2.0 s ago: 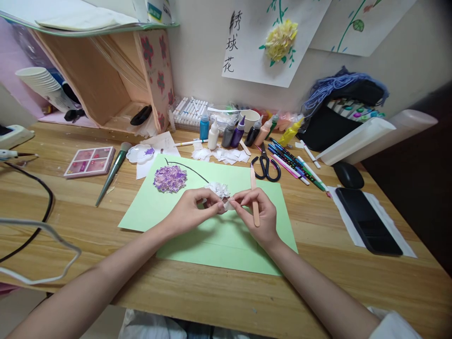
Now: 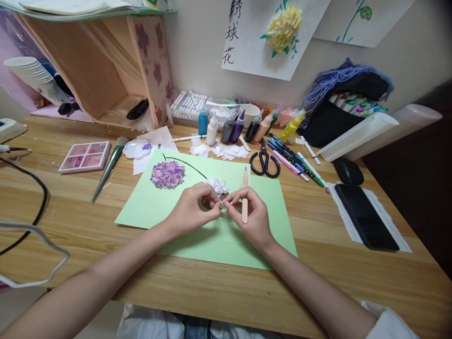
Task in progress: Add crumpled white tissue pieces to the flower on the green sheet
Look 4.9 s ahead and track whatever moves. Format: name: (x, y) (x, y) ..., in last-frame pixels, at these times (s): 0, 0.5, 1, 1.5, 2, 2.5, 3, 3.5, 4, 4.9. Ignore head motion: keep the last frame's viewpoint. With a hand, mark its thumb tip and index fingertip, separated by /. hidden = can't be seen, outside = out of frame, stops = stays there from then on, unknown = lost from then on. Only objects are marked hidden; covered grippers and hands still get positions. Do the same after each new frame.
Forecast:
pink craft tweezers: (245, 197) (251, 193) (283, 180) (245, 198) (244, 196) (248, 205) (246, 199) (246, 205) (242, 204) (220, 167)
white tissue piece: (222, 203) (222, 201) (218, 204) (222, 215) (220, 209) (218, 205) (219, 201) (218, 197) (216, 196) (214, 189)
left hand: (217, 206)/(218, 208) (216, 204)/(217, 207) (214, 205)/(217, 208) (216, 214)/(218, 218) (216, 205)/(214, 208) (214, 202)/(210, 205) (214, 197)/(212, 200) (212, 190)/(209, 193) (196, 175)/(199, 171) (198, 178)/(201, 174)
right hand: (225, 204)/(234, 205) (231, 198)/(242, 198) (260, 179)/(269, 179) (228, 214)/(242, 211) (232, 201)/(231, 204) (261, 191)/(241, 215) (252, 186)/(235, 205) (257, 193)/(240, 215) (244, 195)/(231, 211) (211, 145)/(218, 179)

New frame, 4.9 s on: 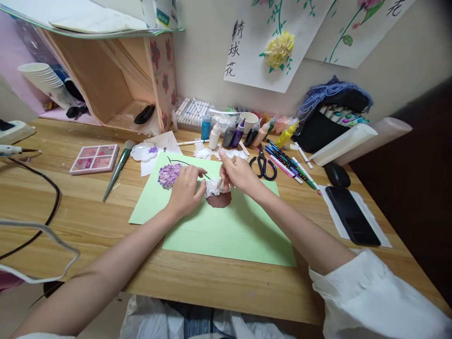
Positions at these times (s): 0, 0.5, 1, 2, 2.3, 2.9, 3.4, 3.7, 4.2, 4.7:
pink craft tweezers: (225, 169) (267, 186) (254, 193) (233, 208) (234, 205) (233, 209) (229, 199) (221, 174) (241, 148) (221, 149)
white tissue piece: (258, 187) (256, 188) (238, 197) (211, 209) (211, 201) (210, 198) (211, 191) (209, 190) hidden hidden
left hand: (204, 179)/(206, 175) (203, 181)/(207, 178) (218, 194)/(219, 192) (210, 201)/(210, 205) (210, 194)/(210, 197) (209, 191)/(208, 194) (203, 177)/(203, 186) (200, 177)/(202, 186) (200, 177)/(202, 188) (205, 184)/(202, 196)
right hand: (217, 150)/(223, 180) (258, 190)/(257, 189) (241, 195)/(250, 197) (230, 205)/(222, 213) (230, 202)/(221, 209) (231, 206)/(224, 215) (231, 189)/(226, 206) (209, 162)/(216, 184) (228, 160)/(225, 163) (216, 153)/(215, 156)

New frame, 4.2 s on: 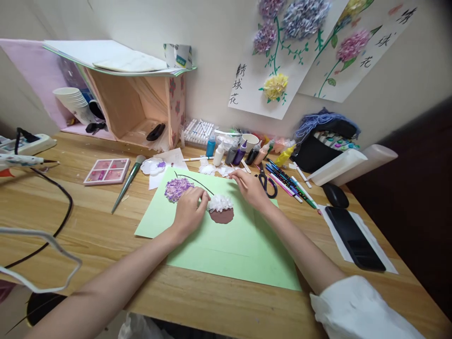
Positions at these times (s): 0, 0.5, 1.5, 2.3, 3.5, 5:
pink craft tweezers: (245, 168) (226, 167) (202, 163) (239, 184) (239, 222) (225, 197)
white tissue piece: hidden hidden hidden (225, 185) (206, 234) (211, 207)
left hand: (207, 193)/(208, 203) (211, 199)/(208, 211) (207, 209)/(205, 223) (220, 185)/(219, 185) (209, 228)/(206, 231) (207, 199)/(197, 215)
right hand: (233, 177)/(229, 180) (221, 170)/(220, 173) (203, 172)/(202, 173) (224, 188)/(235, 192) (241, 219)/(229, 230) (221, 176)/(221, 202)

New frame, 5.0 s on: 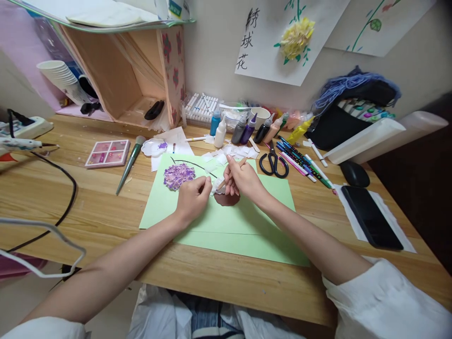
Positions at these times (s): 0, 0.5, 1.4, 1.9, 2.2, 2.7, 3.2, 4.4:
pink craft tweezers: (230, 176) (231, 160) (246, 181) (242, 205) (243, 203) (244, 210) (242, 208) (210, 158)
white tissue piece: (211, 166) (211, 166) (219, 187) (213, 189) (217, 198) (217, 196) (218, 193) hidden
left hand: (211, 179)/(201, 195) (209, 178)/(199, 194) (215, 177)/(215, 182) (214, 181)/(213, 186) (217, 193)/(217, 195) (216, 191)/(214, 193) (217, 185)/(212, 192) (199, 170)/(196, 187)
right hand: (226, 154)/(226, 182) (224, 163)/(224, 166) (237, 181)/(236, 190) (242, 197)/(234, 215) (244, 193)/(235, 212) (245, 203)/(237, 221) (241, 201)/(236, 218) (210, 162)/(208, 166)

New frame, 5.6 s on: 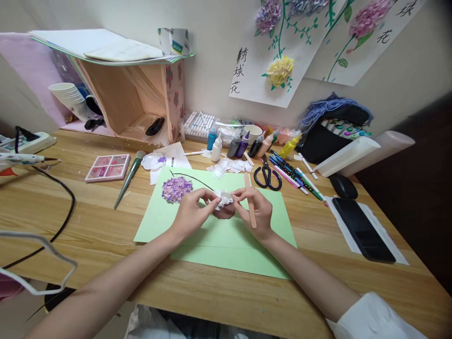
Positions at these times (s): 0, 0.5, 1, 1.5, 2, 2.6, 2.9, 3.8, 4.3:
pink craft tweezers: (250, 201) (243, 205) (241, 209) (242, 208) (240, 212) (238, 216) (242, 210) (244, 205) (244, 206)
white tissue piece: (225, 200) (224, 201) (222, 204) (222, 204) (218, 205) (219, 207) (219, 205) (226, 202) (224, 203)
left hand: (220, 198)/(219, 201) (227, 200)/(227, 204) (226, 201)/(224, 207) (224, 202)/(222, 207) (215, 195)/(217, 211) (218, 198)/(211, 212) (221, 206)/(217, 213) (228, 203)/(226, 207) (227, 201)/(223, 204)
right hand: (234, 199)/(239, 202) (230, 206)/(230, 211) (229, 210)/(228, 215) (228, 209)/(230, 213) (225, 215)/(226, 217) (224, 219)/(223, 220) (224, 214)/(229, 215) (230, 206)/(233, 211) (228, 209)/(232, 211)

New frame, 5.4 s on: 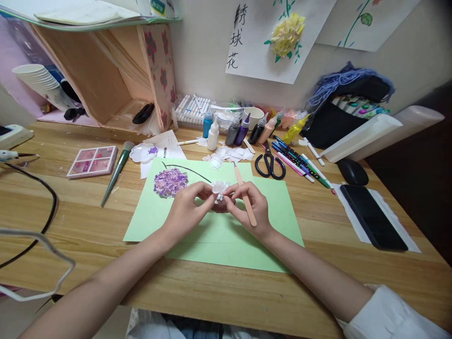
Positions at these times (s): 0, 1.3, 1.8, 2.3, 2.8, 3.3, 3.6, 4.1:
left hand: (216, 195)/(218, 198) (223, 200)/(222, 200) (220, 197)/(219, 200) (221, 197)/(221, 200) (221, 198)/(221, 200) (223, 198)/(220, 197) (227, 202)/(224, 200) (223, 199)/(222, 201)

